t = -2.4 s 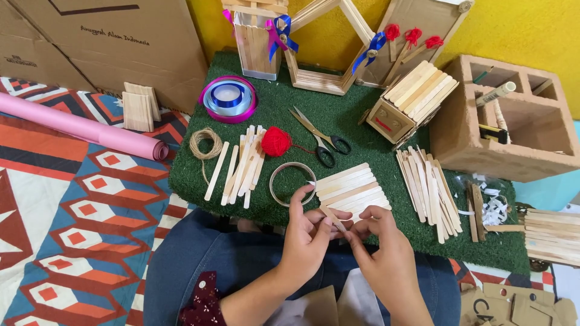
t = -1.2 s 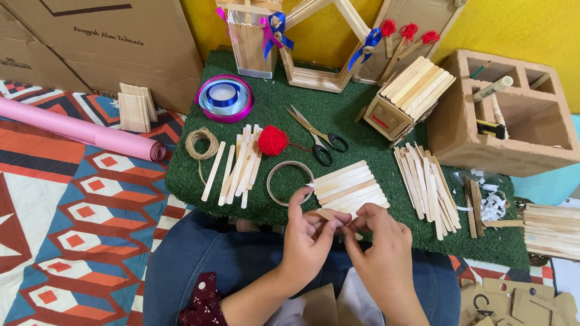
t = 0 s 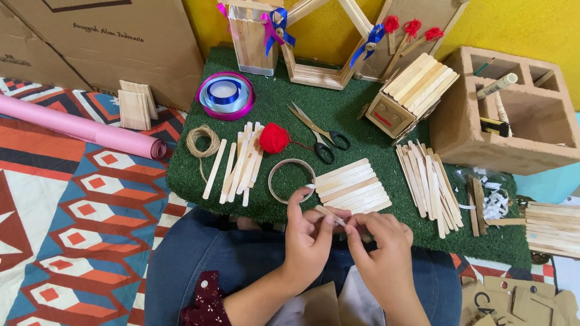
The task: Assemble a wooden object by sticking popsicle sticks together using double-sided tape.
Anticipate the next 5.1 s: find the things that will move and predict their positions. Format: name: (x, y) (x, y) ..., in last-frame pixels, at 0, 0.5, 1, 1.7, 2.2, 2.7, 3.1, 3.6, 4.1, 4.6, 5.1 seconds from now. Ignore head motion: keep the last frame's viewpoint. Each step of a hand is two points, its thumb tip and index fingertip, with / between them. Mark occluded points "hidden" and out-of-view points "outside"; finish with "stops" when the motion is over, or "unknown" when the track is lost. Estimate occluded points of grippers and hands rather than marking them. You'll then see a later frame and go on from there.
wooden popsicle stick: (335, 218) (333, 215) (334, 215) (333, 216) (328, 211) (330, 216) (388, 171) (393, 173) stops
wooden popsicle stick: hidden hidden hidden hidden hidden hidden hidden hidden hidden (438, 198) (450, 189)
white tape strip: (310, 187) (311, 185) (311, 186) (311, 188) (295, 184) (309, 186) (295, 177) (342, 212) (392, 207) (441, 203) (490, 198)
left hand: (332, 216)/(314, 191) (328, 214)/(315, 189) (330, 215)/(316, 191) (332, 215)/(316, 192) (317, 207)/(301, 188) (327, 213)/(313, 189) (310, 208)/(298, 184) (337, 238)/(339, 216) (351, 255)/(358, 233) (337, 234)/(339, 206) (340, 236)/(342, 209)
right hand: (348, 228)/(348, 231) (340, 222)/(344, 229) (342, 220)/(344, 225) (343, 217)/(351, 225) (353, 223)/(380, 229) (337, 227)/(342, 227) (400, 187)/(397, 185) (371, 212)/(362, 203) (371, 235)/(369, 239) (439, 208)/(461, 187) (454, 208)/(488, 199)

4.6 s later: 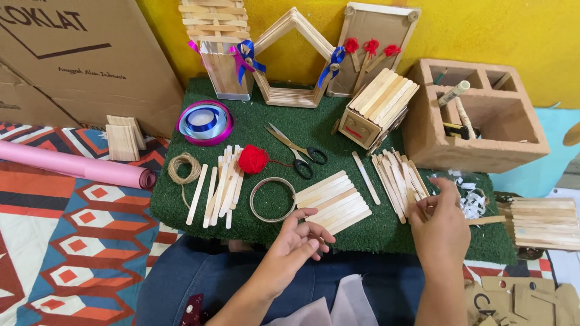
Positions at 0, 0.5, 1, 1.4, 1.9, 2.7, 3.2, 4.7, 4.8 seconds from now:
wooden popsicle stick: (412, 197) (420, 187) (316, 235) (314, 227) (318, 230) (322, 231) (319, 232) (367, 186) (363, 188)
white tape strip: (411, 201) (456, 192) hidden hidden hidden hidden hidden hidden hidden
left hand: (317, 241)/(317, 214) (319, 242)/(320, 216) (314, 229)/(313, 220) (315, 229)/(322, 227) (315, 230)/(324, 226) (320, 234)/(329, 235) (318, 234)/(322, 242) (292, 219)/(280, 200) (287, 228)/(281, 215)
right hand: (414, 207)/(431, 185) (426, 206)/(454, 194) (344, 237)/(345, 225) (326, 239)/(320, 240) (331, 237)/(348, 220) (330, 235)/(340, 222) (329, 241)/(337, 228) (385, 199)/(381, 199) (377, 193)/(374, 191)

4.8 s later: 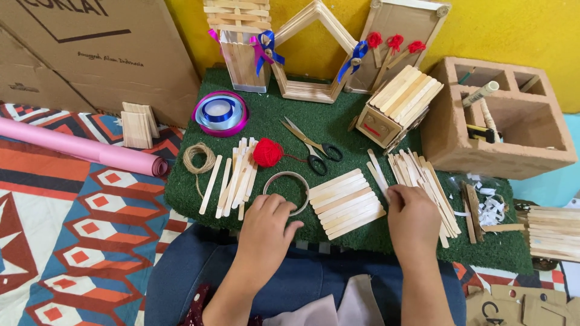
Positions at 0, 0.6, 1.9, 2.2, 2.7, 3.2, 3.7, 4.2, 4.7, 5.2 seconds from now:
black-handled scissors: (309, 143) (309, 143) (309, 143) (309, 143) (325, 141) (357, 199) (347, 237) (345, 244) (347, 247) (392, 222)
double-sided tape roll: (286, 193) (324, 204) (309, 215) (297, 217) (295, 217) (296, 220) (305, 225) (304, 230) (305, 237) (284, 202)
white tape strip: hidden hidden hidden hidden hidden hidden hidden hidden (315, 226) (297, 194)
left hand: (302, 221)/(296, 207) (315, 225)/(320, 216) (312, 230)/(321, 215) (298, 217)/(300, 204) (294, 220)/(299, 207) (296, 226)/(299, 213) (302, 238)/(314, 212) (309, 246)/(324, 222) (310, 247)/(323, 221) (292, 213)/(297, 192)
right hand: (395, 192)/(392, 189) (324, 230)/(333, 202) (328, 236)/(326, 233) (339, 158)/(336, 148) (339, 156)/(330, 147) (348, 242)/(359, 197) (352, 277)/(359, 237) (361, 266)/(360, 243) (361, 261)/(365, 250) (380, 255)/(404, 219)

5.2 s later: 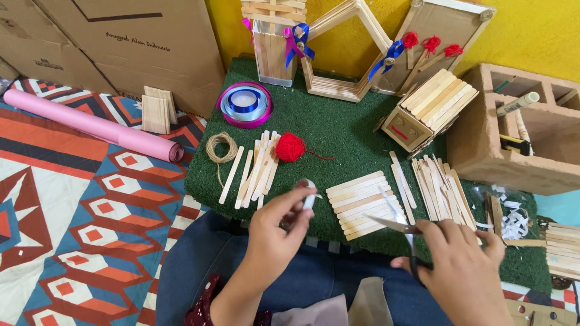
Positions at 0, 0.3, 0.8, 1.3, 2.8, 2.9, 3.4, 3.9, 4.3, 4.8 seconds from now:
black-handled scissors: (408, 230) (426, 236) (376, 255) (351, 249) (351, 247) (352, 246) (349, 242) (347, 246) (347, 247) (354, 261)
white tape strip: (315, 194) (324, 202) (339, 216) (347, 225) (348, 225) (348, 224) (344, 220) (341, 224) (341, 226) (348, 234)
left hand: (309, 213)/(316, 192) (327, 202)/(337, 188) (337, 220)/(338, 217) (343, 229)/(344, 221) (347, 230)/(341, 222) (347, 228)/(340, 221) (344, 227)/(339, 216) (338, 222)/(337, 224) (338, 221)/(339, 224) (344, 230)/(342, 237)
right hand: (392, 262)/(420, 228) (408, 264)/(433, 243) (356, 290)/(374, 257) (333, 287)/(349, 251) (337, 285)/(342, 261) (338, 284)/(339, 260) (338, 282)/(349, 272) (336, 282)/(354, 279) (329, 283)/(347, 272) (336, 291)/(354, 256)

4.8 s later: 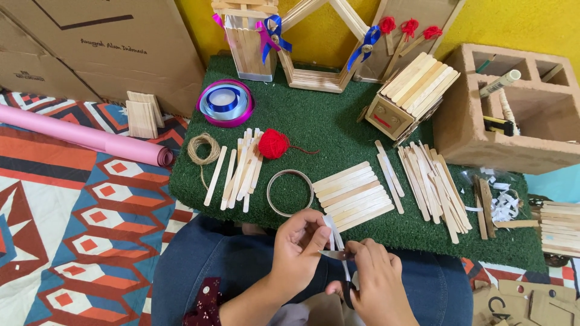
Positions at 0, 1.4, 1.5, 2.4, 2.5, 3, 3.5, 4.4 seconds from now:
black-handled scissors: (343, 255) (342, 264) (343, 262) (334, 147) (329, 143) (324, 134) stops
white tape strip: (333, 229) (325, 190) (323, 191) (260, 171) (266, 173) (273, 177) (294, 185) (318, 187)
white tape strip: (331, 239) (328, 242) (329, 242) (294, 195) (296, 201) (305, 204) (334, 220) (404, 220)
left hand: (329, 226)/(327, 232) (324, 230)/(319, 193) (325, 229)/(317, 192) (272, 201)/(254, 175) (276, 203)/(260, 177) (281, 208)/(268, 180) (308, 225)/(291, 190) (353, 245)/(319, 194)
right hand: (328, 286)/(346, 249) (328, 300)/(345, 263) (329, 300)/(344, 262) (318, 163)/(348, 159) (318, 165)/(343, 150) (311, 214)/(317, 207) (347, 228)/(349, 235) (393, 256)/(404, 235)

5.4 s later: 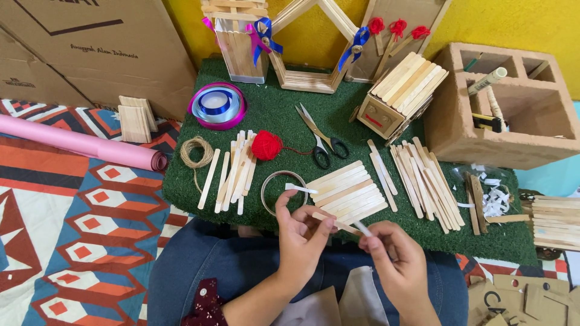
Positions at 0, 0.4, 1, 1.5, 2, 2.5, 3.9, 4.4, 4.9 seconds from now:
wooden popsicle stick: (338, 224) (339, 224) (340, 223) (341, 223) (342, 223) (344, 239) (390, 182) stops
white tape strip: (301, 188) (304, 189) (304, 189) (306, 190) (310, 191) (326, 195) (324, 189) (351, 218) (392, 253)
white tape strip: (362, 229) (344, 227) (343, 225) (343, 224) (341, 223) hidden hidden hidden hidden
left hand: (331, 221)/(300, 192) (328, 220)/(301, 192) (328, 219)/(301, 192) (329, 220)/(303, 193) (330, 222)/(309, 193) (355, 247)/(327, 203) (328, 229)/(319, 193) (346, 251)/(352, 223) (357, 311)/(380, 245)
right hand: (372, 238)/(364, 239) (359, 238)/(357, 245) (360, 235)/(356, 244) (358, 233)/(360, 243) (360, 228)/(361, 236) (359, 230)/(361, 237) (416, 194)/(412, 191) (359, 218)/(356, 218) (406, 254)/(399, 257)

